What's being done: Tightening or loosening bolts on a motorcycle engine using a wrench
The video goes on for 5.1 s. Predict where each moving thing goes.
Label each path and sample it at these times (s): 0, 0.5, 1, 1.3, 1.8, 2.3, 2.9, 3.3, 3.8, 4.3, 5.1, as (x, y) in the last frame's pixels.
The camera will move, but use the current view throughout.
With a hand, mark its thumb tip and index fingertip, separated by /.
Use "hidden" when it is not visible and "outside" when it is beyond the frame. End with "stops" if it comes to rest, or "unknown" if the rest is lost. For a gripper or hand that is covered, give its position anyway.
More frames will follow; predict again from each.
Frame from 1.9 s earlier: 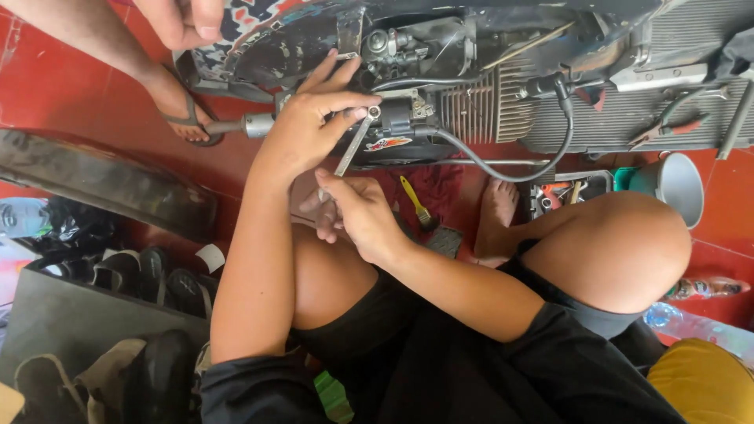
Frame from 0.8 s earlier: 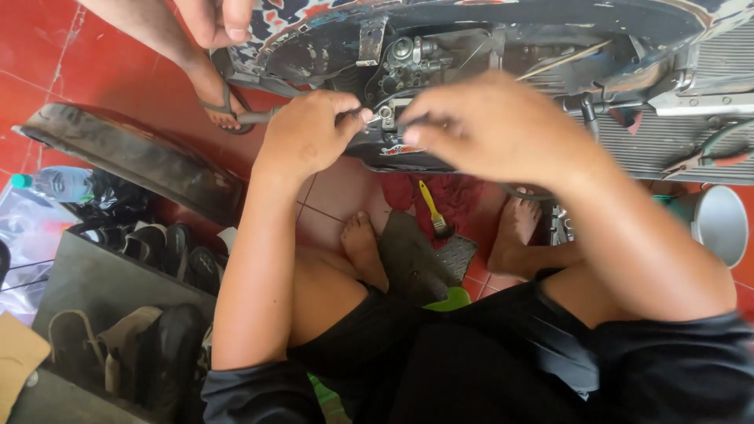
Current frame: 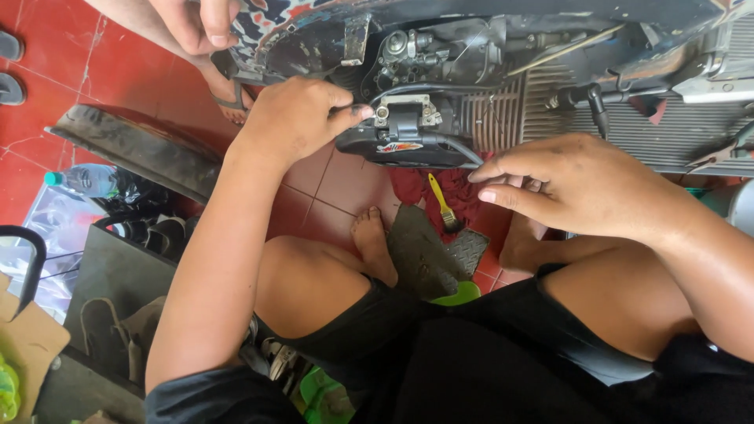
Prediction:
silver combination wrench: (339, 111) (336, 106) (339, 113) (335, 111) (355, 148) (315, 111) (333, 108) (326, 105) (333, 95) (333, 95) (387, 159)
left hand: (358, 109)/(332, 121) (357, 109)/(326, 116) (361, 114)/(316, 126) (361, 119)/(319, 145) (365, 127)/(347, 163) (340, 108)/(301, 125) (351, 115)/(304, 110) (348, 110)/(312, 98) (364, 109)/(329, 94) (364, 103)/(319, 109) (398, 173)/(400, 165)
right hand: (490, 197)/(483, 185) (438, 146)/(436, 142) (432, 142)/(432, 136) (439, 145)/(437, 140) (437, 159)/(433, 147) (448, 153)/(441, 142) (467, 153)/(461, 143) (481, 158)/(473, 145) (424, 158)/(423, 146) (380, 144)/(384, 107) (395, 133)/(379, 106)

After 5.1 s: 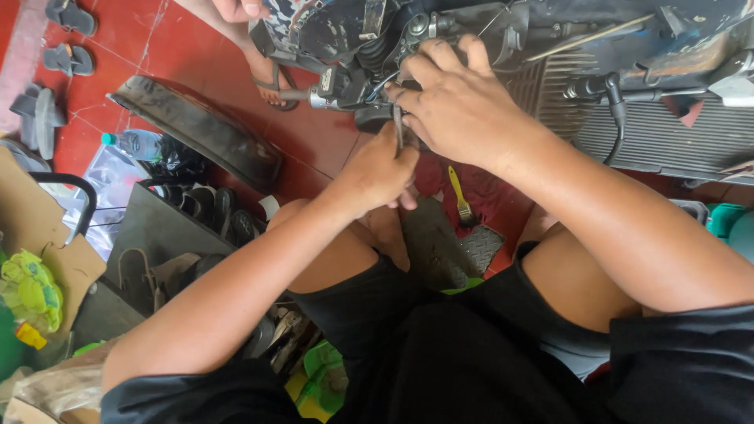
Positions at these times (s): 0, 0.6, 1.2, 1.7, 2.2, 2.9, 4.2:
silver combination wrench: (399, 139) (377, 128) (362, 99) (340, 89) (352, 86) (357, 113) (348, 93)
left hand: (408, 151)/(411, 148) (379, 149)/(372, 147) (342, 124)/(352, 74) (331, 94)/(337, 82) (344, 92)/(342, 86) (354, 117)/(345, 119) (351, 88)/(317, 107)
right hand: (409, 114)/(397, 89) (403, 120)/(398, 86) (410, 118)/(408, 95) (413, 120)/(411, 102) (398, 118)/(391, 97) (389, 116)/(393, 100) (408, 119)/(401, 94)

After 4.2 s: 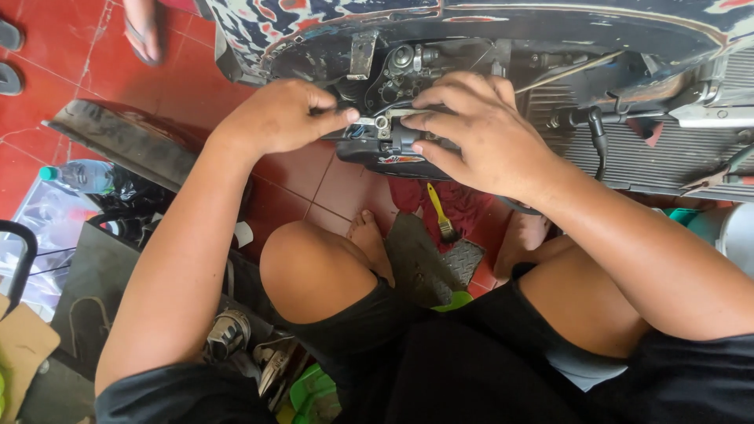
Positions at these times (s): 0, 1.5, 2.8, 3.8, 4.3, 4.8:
silver combination wrench: (346, 119) (353, 116) (341, 151) (354, 137) (302, 95) (286, 92)
left hand: (351, 115)/(313, 134) (364, 115)/(327, 127) (333, 155)/(327, 182) (352, 130)/(319, 168) (290, 90)/(266, 139) (270, 86)/(284, 138)
right hand: (420, 149)/(411, 124) (396, 141)/(395, 133) (419, 139)/(402, 121) (413, 134)/(404, 134) (400, 133)/(400, 129) (391, 128)/(393, 123)

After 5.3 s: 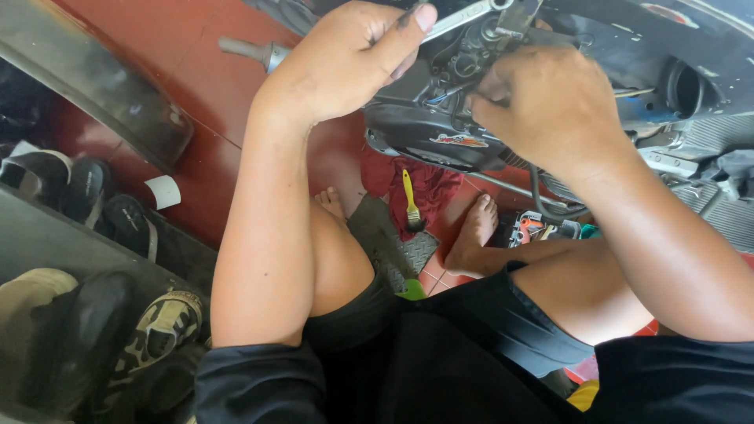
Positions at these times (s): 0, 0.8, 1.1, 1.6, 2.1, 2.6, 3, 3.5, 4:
silver combination wrench: (438, 28) (440, 34) (443, 39) (445, 45) (436, 87) (435, 97) (436, 102) (447, 101) (456, 66)
left hand: (422, 21)/(386, 80) (423, 27)/(393, 80) (425, 33)/(395, 84) (429, 37)/(398, 87) (431, 76)/(406, 100) (429, 87)/(395, 109) (433, 95)/(397, 123) (440, 91)/(421, 110) (473, 50)/(457, 40)
right hand: (484, 102)/(501, 96) (481, 98)/(497, 97) (480, 105)/(492, 96) (487, 113)/(493, 98) (541, 111)/(553, 104) (547, 112)/(549, 98) (533, 97)/(520, 80) (526, 110)/(504, 92) (523, 115)/(504, 100)

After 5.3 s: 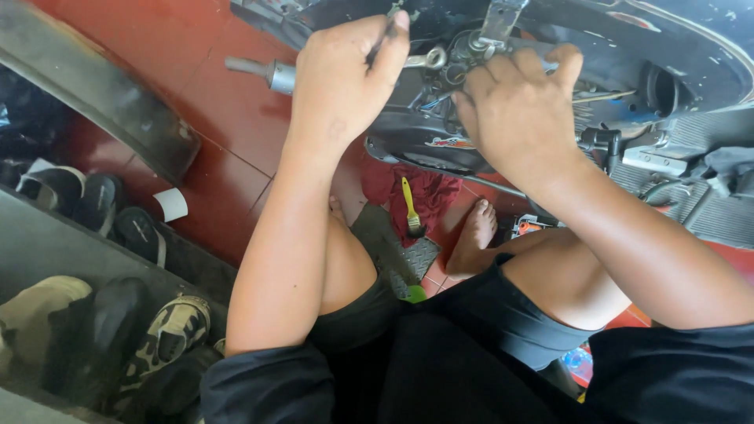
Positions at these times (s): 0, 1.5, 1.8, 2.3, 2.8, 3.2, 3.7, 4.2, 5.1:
silver combination wrench: (395, 61) (414, 81) (410, 82) (413, 86) (443, 80) (494, 99) (499, 86) (486, 69) (488, 82)
left hand: (400, 27)/(384, 64) (422, 63)/(400, 78) (416, 64)/(394, 79) (425, 75)/(399, 89) (436, 90)/(433, 96) (487, 108)/(468, 94) (442, 107)/(451, 94) (444, 110)/(446, 102) (440, 111)/(435, 105)
right hand: (460, 89)/(479, 80) (471, 101)/(481, 100) (472, 88)/(483, 89) (474, 102)/(478, 95) (469, 101)/(469, 85) (506, 122)/(509, 82) (501, 93)/(514, 76) (481, 69)/(497, 53) (480, 76)/(503, 76)

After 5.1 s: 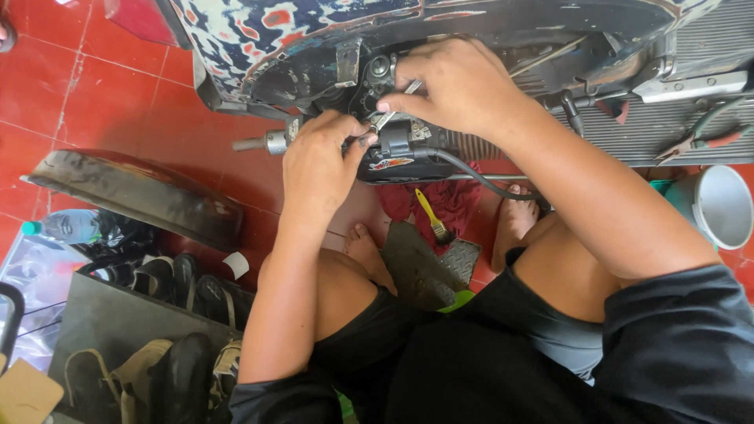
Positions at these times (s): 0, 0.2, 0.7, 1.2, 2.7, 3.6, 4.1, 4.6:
silver combination wrench: (398, 104) (398, 94) (387, 90) (405, 97) (372, 174) (357, 175) (280, 142) (318, 123)
left hand: (366, 143)/(360, 139) (366, 143)/(358, 139) (362, 146)/(357, 144) (362, 141)/(361, 136) (360, 135)/(368, 132) (358, 142)/(368, 133) (262, 131)/(285, 131) (281, 91)/(302, 84)
right hand: (386, 103)/(412, 92) (386, 101)/(408, 68) (399, 70)/(415, 42) (428, 91)/(433, 55) (367, 199)/(382, 198) (355, 222)/(361, 215) (296, 152)/(304, 138) (338, 140)/(326, 116)

